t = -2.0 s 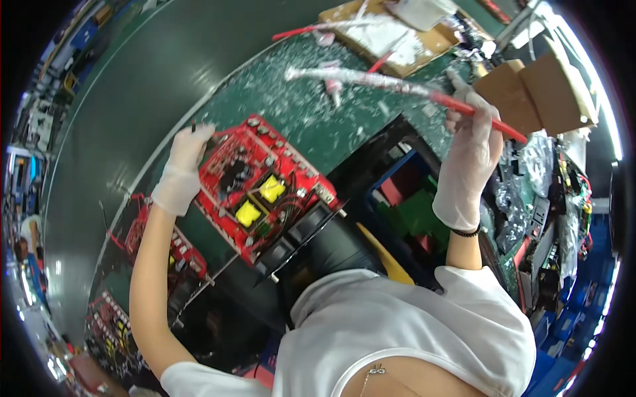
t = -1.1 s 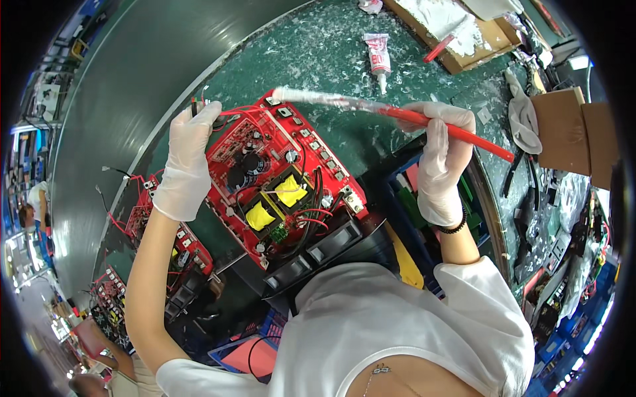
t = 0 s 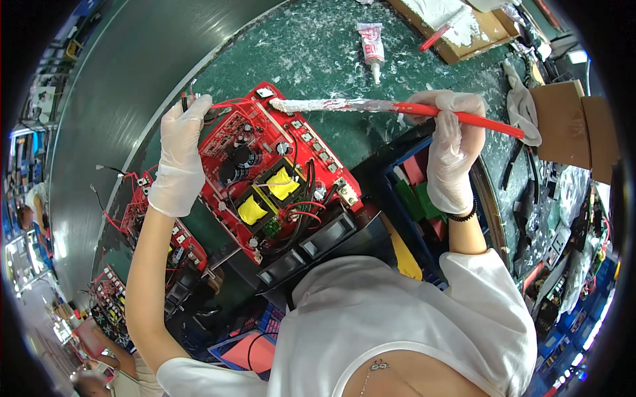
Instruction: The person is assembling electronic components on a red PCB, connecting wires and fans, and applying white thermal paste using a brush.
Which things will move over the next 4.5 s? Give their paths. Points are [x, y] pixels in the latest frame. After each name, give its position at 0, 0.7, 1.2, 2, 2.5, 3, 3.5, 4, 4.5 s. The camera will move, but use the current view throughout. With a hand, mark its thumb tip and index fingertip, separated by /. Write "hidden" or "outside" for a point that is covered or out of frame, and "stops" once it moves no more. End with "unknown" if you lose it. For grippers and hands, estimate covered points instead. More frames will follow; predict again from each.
red-handled paste brush: [399, 107] [413, 114] [412, 121] [422, 119] [425, 134] [434, 150] [438, 154] [443, 157] [449, 161]
right hand: [443, 109]/[444, 102] [454, 121]/[460, 117] [459, 125]/[463, 120] [469, 128]/[473, 124] [469, 128]/[473, 126] [480, 147]/[483, 146] [483, 150]/[485, 147] [492, 153]/[490, 150] [492, 160]/[494, 157]

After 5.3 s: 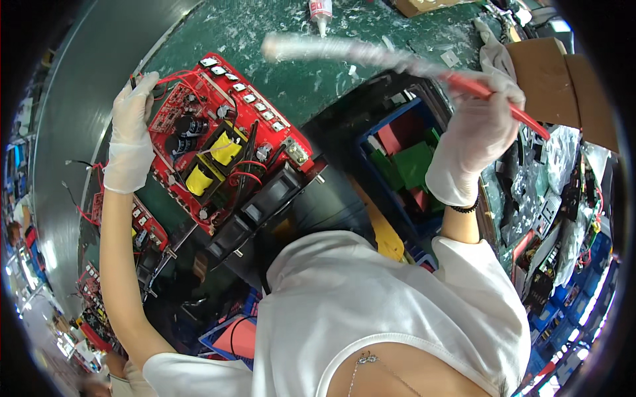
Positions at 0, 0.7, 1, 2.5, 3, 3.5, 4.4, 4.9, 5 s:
red-handled paste brush: [422, 67] outside outside [63, 192] [64, 204] [64, 213] [77, 217] [83, 228] [86, 234]
left hand: [150, 73]/[150, 81] [104, 257]/[83, 223] [256, 241]/[222, 208] [276, 228]/[232, 219] unknown
right hand: [498, 92]/[491, 81] outside outside [66, 193]/[63, 189] [67, 201]/[62, 206] [72, 208]/[63, 219] [82, 217]/[79, 213] [90, 228]/[87, 224] [86, 233]/[84, 226]

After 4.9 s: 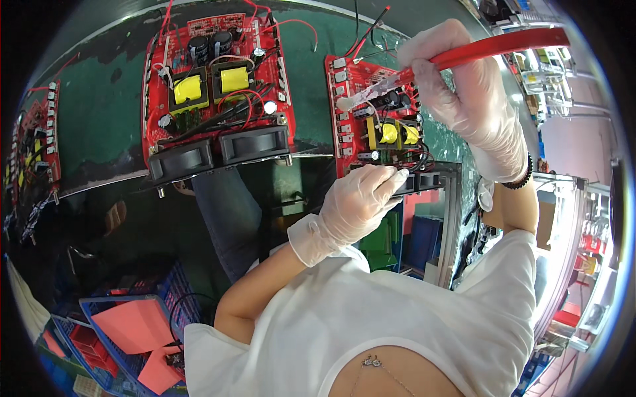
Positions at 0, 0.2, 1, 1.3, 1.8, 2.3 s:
red-handled paste brush: [432, 64] [434, 71] [440, 90] [439, 95] [439, 103] [437, 110]
right hand: [417, 65]/[414, 58] [426, 65]/[422, 58] [431, 86]/[435, 78] [433, 88]/[436, 80] [426, 100]/[431, 93] [419, 114]/[423, 104]

